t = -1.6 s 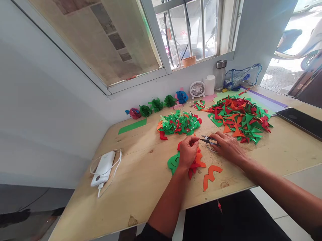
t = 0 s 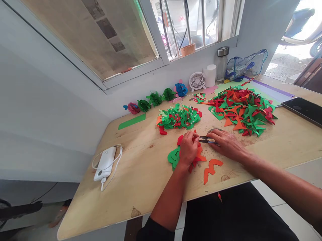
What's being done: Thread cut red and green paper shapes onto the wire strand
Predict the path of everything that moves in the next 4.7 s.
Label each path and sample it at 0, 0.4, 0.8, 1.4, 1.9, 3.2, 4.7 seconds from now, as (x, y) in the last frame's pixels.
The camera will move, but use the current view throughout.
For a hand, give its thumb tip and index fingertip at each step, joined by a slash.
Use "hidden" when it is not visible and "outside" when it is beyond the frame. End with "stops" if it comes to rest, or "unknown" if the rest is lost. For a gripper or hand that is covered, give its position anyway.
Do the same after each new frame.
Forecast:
small black thread snips: (205, 139) (213, 134) (217, 137) (217, 137) (217, 137) hidden hidden
orange wavy paper cutout: (197, 142) (195, 142) (198, 145) (204, 150) (205, 149) (200, 138) (201, 139)
left hand: (198, 138)/(200, 139) (195, 134)/(195, 134) (199, 135)/(199, 134) (209, 139)/(208, 140) (207, 140)/(207, 139) (202, 138)/(194, 126) (200, 135)/(187, 124)
right hand: (210, 142)/(206, 139) (213, 136)/(213, 132) (212, 136)/(210, 135) (210, 139)/(210, 142) (211, 139)/(211, 142) (205, 134)/(202, 129) (201, 133)/(201, 128)

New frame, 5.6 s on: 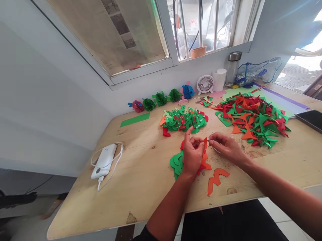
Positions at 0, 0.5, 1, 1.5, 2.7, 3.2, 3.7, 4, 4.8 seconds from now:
orange wavy paper cutout: (205, 145) (205, 148) (206, 148) (205, 149) (205, 150) (206, 152) (206, 151) (205, 150) (209, 146)

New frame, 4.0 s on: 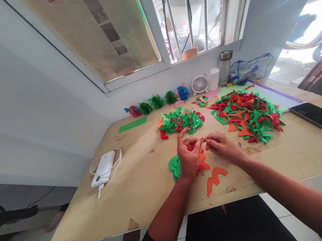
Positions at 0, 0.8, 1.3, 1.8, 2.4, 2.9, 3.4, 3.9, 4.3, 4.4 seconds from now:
orange wavy paper cutout: (202, 151) (205, 145) (206, 146) (208, 147) (212, 147) (212, 147) (212, 148) (206, 145) stops
left hand: (200, 141)/(187, 130) (204, 143)/(194, 130) (204, 143)/(194, 130) (206, 144)/(195, 130) (212, 148)/(207, 135) (211, 148)/(208, 137) (211, 147)/(208, 136) (206, 145)/(194, 130) stops
right hand: (205, 142)/(202, 144) (206, 139)/(209, 142) (206, 138)/(209, 144) (206, 138)/(209, 144) (210, 134)/(209, 134) (210, 136)/(211, 138) (208, 136)/(211, 139) (209, 134)/(211, 137) (207, 137)/(207, 134) (206, 138)/(206, 134)

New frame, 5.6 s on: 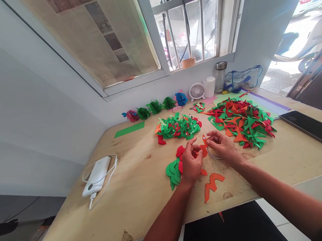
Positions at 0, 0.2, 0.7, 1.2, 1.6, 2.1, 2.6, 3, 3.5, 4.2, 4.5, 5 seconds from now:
left hand: (202, 151)/(198, 139) (206, 151)/(200, 142) (207, 150)/(204, 147) (200, 147)/(199, 146) (199, 146)/(199, 145) (199, 146)/(200, 146) (200, 146)/(202, 147) (202, 149)/(202, 147) (201, 147)/(200, 147) (204, 148)/(203, 147) (201, 147)/(202, 150) (198, 145)/(196, 147)
right hand: (206, 141)/(207, 136) (206, 140)/(208, 136) (206, 140)/(208, 136) (207, 139)/(208, 139) (202, 146)/(203, 148) (202, 147)/(203, 150) (203, 147)/(204, 150) (204, 148)/(203, 150) (205, 144)/(204, 148) (203, 146)/(205, 149) (203, 146)/(206, 150) (211, 135)/(211, 137)

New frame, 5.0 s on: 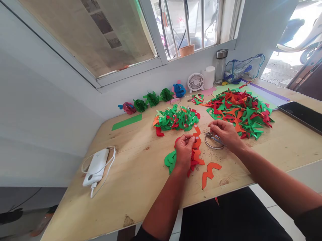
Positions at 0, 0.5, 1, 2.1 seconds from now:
small black thread snips: (213, 137) (213, 137) (214, 132) (222, 122)
left hand: (196, 136)/(194, 138) (195, 136)/(191, 137) (196, 137)/(190, 133) (201, 143)/(203, 140)
right hand: (209, 126)/(209, 128) (213, 133)/(213, 131) (213, 136)/(211, 130) (216, 127)/(215, 126)

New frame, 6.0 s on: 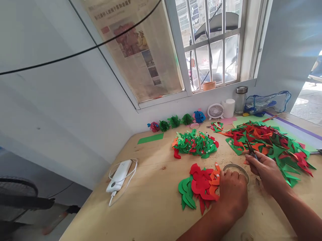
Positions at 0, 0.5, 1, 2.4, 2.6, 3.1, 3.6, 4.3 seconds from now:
small black thread snips: (252, 151) (249, 152) (248, 155) (238, 156) (234, 156) (232, 158) stops
thin white tape roll: (235, 175) (231, 163) (234, 169) (220, 164) (219, 165) (219, 168) stops
left hand: (244, 188)/(243, 184) (235, 176)/(239, 173) (251, 186)/(236, 165) (226, 160)/(226, 160) (226, 161)/(226, 161) stops
right hand: (243, 153)/(243, 155) (242, 153)/(244, 157) (239, 159)/(238, 152) (237, 157)/(231, 162) (235, 158)/(230, 165) (233, 161)/(230, 169) stops

